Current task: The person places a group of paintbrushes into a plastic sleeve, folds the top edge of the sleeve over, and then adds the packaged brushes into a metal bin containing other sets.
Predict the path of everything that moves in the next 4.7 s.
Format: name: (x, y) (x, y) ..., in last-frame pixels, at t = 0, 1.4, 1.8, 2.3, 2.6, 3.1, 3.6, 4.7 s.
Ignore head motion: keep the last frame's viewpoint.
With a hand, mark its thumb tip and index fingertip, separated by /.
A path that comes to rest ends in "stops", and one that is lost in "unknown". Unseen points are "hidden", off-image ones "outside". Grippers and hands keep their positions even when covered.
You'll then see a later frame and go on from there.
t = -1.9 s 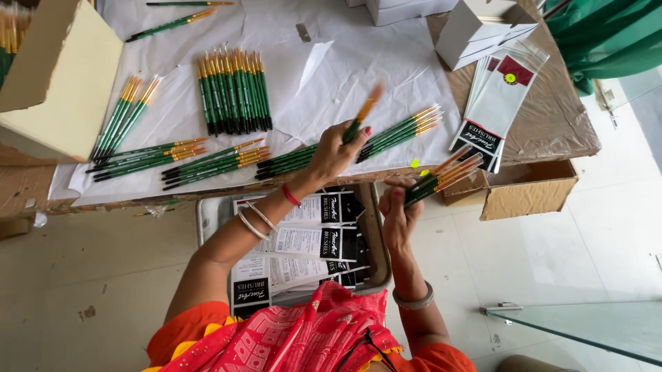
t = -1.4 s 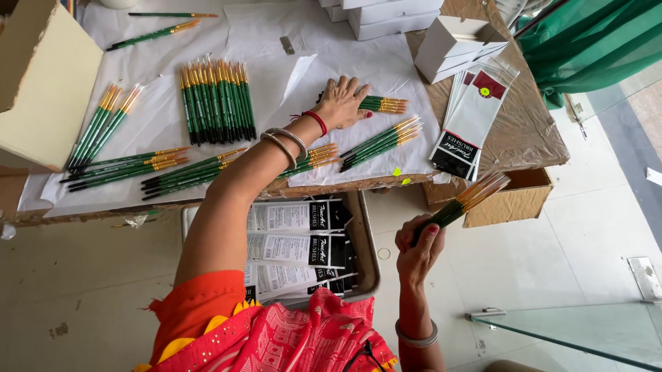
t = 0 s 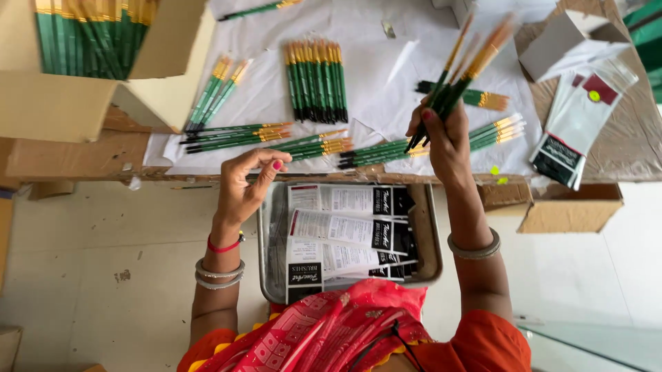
bunch of green paintbrushes: (455, 88) (416, 119) (418, 123) (408, 126) (402, 124) (399, 121) (396, 120) (405, 105)
single green paintbrush: hidden hidden hidden hidden (424, 122) (423, 120) (422, 118) (544, 190)
left hand: (282, 162)/(287, 158) (361, 98)/(351, 100) (405, 114)/(397, 106) (425, 121)/(419, 112) (419, 117)/(422, 107) (412, 121)/(419, 111) (409, 119)/(417, 112) (403, 118)/(399, 96)
right hand: (422, 110)/(418, 110) (386, 156)/(380, 143) (387, 158)/(379, 143) (381, 165)/(375, 151) (381, 165)/(375, 151) (380, 163)/(375, 151) (379, 162)/(374, 150) (521, 211)/(487, 202)

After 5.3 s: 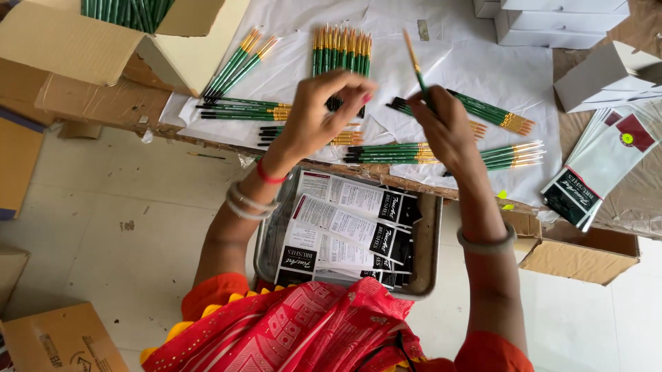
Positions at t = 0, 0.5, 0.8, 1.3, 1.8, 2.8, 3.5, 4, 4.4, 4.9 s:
bunch of green paintbrushes: hidden (376, 74) (397, 77) (472, 157) (445, 140) (428, 135) (314, 178) (328, 232) (512, 218) (491, 148)
single green paintbrush: (418, 72) (378, 72) hidden hidden hidden hidden hidden hidden hidden hidden
single green paintbrush: hidden hidden hidden hidden hidden (462, 144) (395, 66) (384, 88) stops
left hand: (367, 98)/(373, 92) (323, 239)/(327, 234) (321, 226)/(323, 220) (345, 215)/(351, 208) (456, 147)/(460, 133) (448, 139)/(455, 137) (329, 167)/(326, 186) (332, 208)/(337, 225) (370, 266)/(373, 274) (346, 292)/(345, 290)
right hand: (416, 102)/(414, 101) (368, 68)/(383, 66) (394, 55)/(397, 58) (443, 165)/(433, 167) (410, 171)/(410, 166) (405, 172)/(403, 163) (392, 91)/(400, 82) (347, 268)/(325, 258) (457, 186)/(480, 199) (486, 133)/(478, 151)

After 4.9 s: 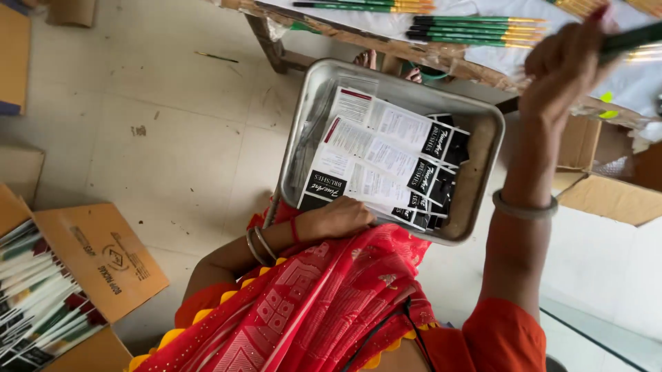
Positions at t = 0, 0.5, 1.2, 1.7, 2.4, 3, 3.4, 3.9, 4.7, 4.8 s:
bunch of green paintbrushes: (605, 46) (468, 189) (401, 171) (442, 171) (523, 206) (445, 103) (445, 126) hidden hidden hidden
printed plastic brush sleeve: (327, 178) (326, 149) (347, 175) (399, 173) (391, 142) (414, 148) (443, 147) (404, 179) (424, 189) (418, 202)
left hand: (369, 221)/(368, 218) (331, 137)/(312, 119) (341, 167)/(351, 145) (401, 182)/(413, 158) (415, 175)/(428, 167) (441, 167)/(435, 143) (450, 199)/(423, 182) (415, 150)/(418, 125) (436, 197)/(453, 183) (428, 199)/(451, 177)
right hand: (606, 19)/(580, 51) (437, 173)/(436, 195) (366, 163)/(362, 165) (418, 169)/(414, 165) (531, 230)/(490, 216) (494, 114)/(469, 81) (412, 181)/(430, 128) (408, 175)/(406, 165) (497, 182)/(498, 175) (556, 180)/(551, 176)

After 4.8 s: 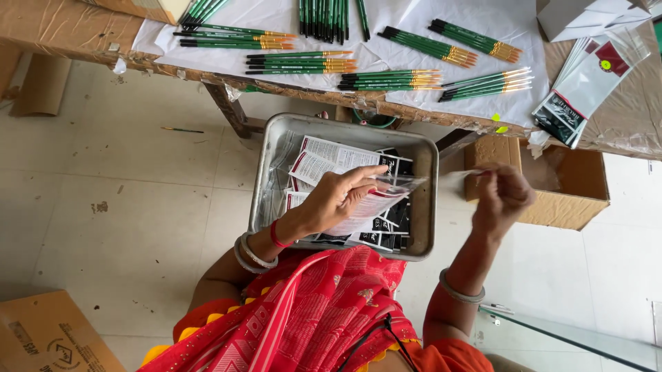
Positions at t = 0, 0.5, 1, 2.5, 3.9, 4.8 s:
printed plastic brush sleeve: (370, 205) (356, 211) (350, 213) (371, 203) stops
printed plastic brush sleeve: hidden hidden hidden (618, 100) (475, 191) (350, 241)
left hand: (372, 188)/(386, 166) (358, 185)/(359, 179) (348, 189)/(353, 183) (575, 141)/(589, 127) (389, 231)/(389, 161) (349, 237)/(352, 224)
right hand: (472, 168)/(466, 165) (394, 189)/(395, 187) (387, 195)/(386, 191) (552, 195)/(564, 185) (474, 195)/(500, 175) (389, 171)/(377, 169)

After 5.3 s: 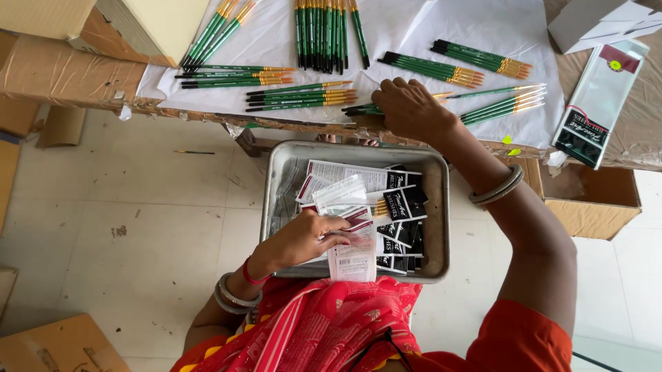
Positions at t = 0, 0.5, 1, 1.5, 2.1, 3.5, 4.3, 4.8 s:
bunch of green paintbrushes: (393, 106) (467, 92) (411, 131) (355, 169) hidden hidden hidden hidden
bunch of green paintbrushes: (499, 105) (499, 105) (499, 105) (499, 105) (499, 105) (547, 88) (428, 83) (373, 132)
printed plastic brush sleeve: (353, 248) (350, 220) (347, 173) (346, 166) (355, 228) (356, 241) stops
printed plastic brush sleeve: hidden hidden hidden hidden (300, 176) (358, 186) (358, 129) (357, 141)
left hand: (349, 245)/(351, 234) (348, 213)/(354, 189) (354, 188)/(351, 177) (351, 188)/(337, 185) (314, 171)/(327, 136) (358, 212)/(362, 199) (372, 150)/(361, 145) (368, 142)/(359, 136)
right hand: (387, 114)/(382, 99) (441, 91)/(436, 111) (390, 120)/(389, 127) (386, 188)/(391, 172) (371, 231)/(365, 207) (522, 94)/(534, 94) (427, 47)/(420, 66) (417, 140)/(430, 110)

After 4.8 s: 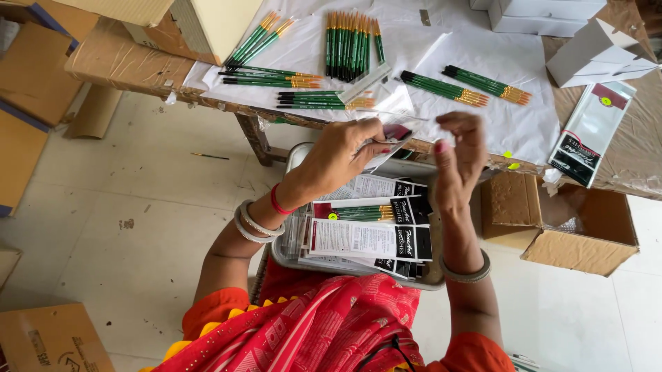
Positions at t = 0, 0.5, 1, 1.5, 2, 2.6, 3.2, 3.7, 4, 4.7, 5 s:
bunch of green paintbrushes: (444, 89) (444, 89) (444, 89) (438, 81) (495, 105) (420, 108) hidden hidden hidden hidden hidden
printed plastic brush sleeve: (381, 139) (381, 162) (375, 184) (368, 207) (368, 207) (368, 207) (368, 207) (368, 207) (368, 207) hidden hidden
printed plastic brush sleeve: hidden (316, 177) (351, 203) (370, 202) (372, 181) (346, 156) (391, 150) (370, 253) stops
stack of plastic brush sleeves: (591, 132) (591, 132) (591, 132) (591, 132) (591, 132) (591, 132) (591, 132) (591, 132) (591, 132) outside outside
left hand: (386, 147)/(379, 141) (347, 151)/(358, 123) (369, 200)/(375, 167) (373, 225)/(372, 214) (366, 192)/(366, 180) (375, 166)/(368, 157) (388, 159)/(379, 155) (379, 140)/(379, 131) (399, 161)/(403, 154) (569, 193)/(589, 185) (558, 178)/(558, 178)
right hand: (432, 147)/(444, 123) (389, 187)/(386, 172) (387, 166)/(373, 170) (434, 95)/(440, 77) (500, 98)/(489, 117) (397, 98)/(397, 112) (372, 183)/(379, 140) (457, 107)/(459, 100) (519, 134)/(533, 120) (594, 210)/(602, 199) (572, 250)/(550, 210)

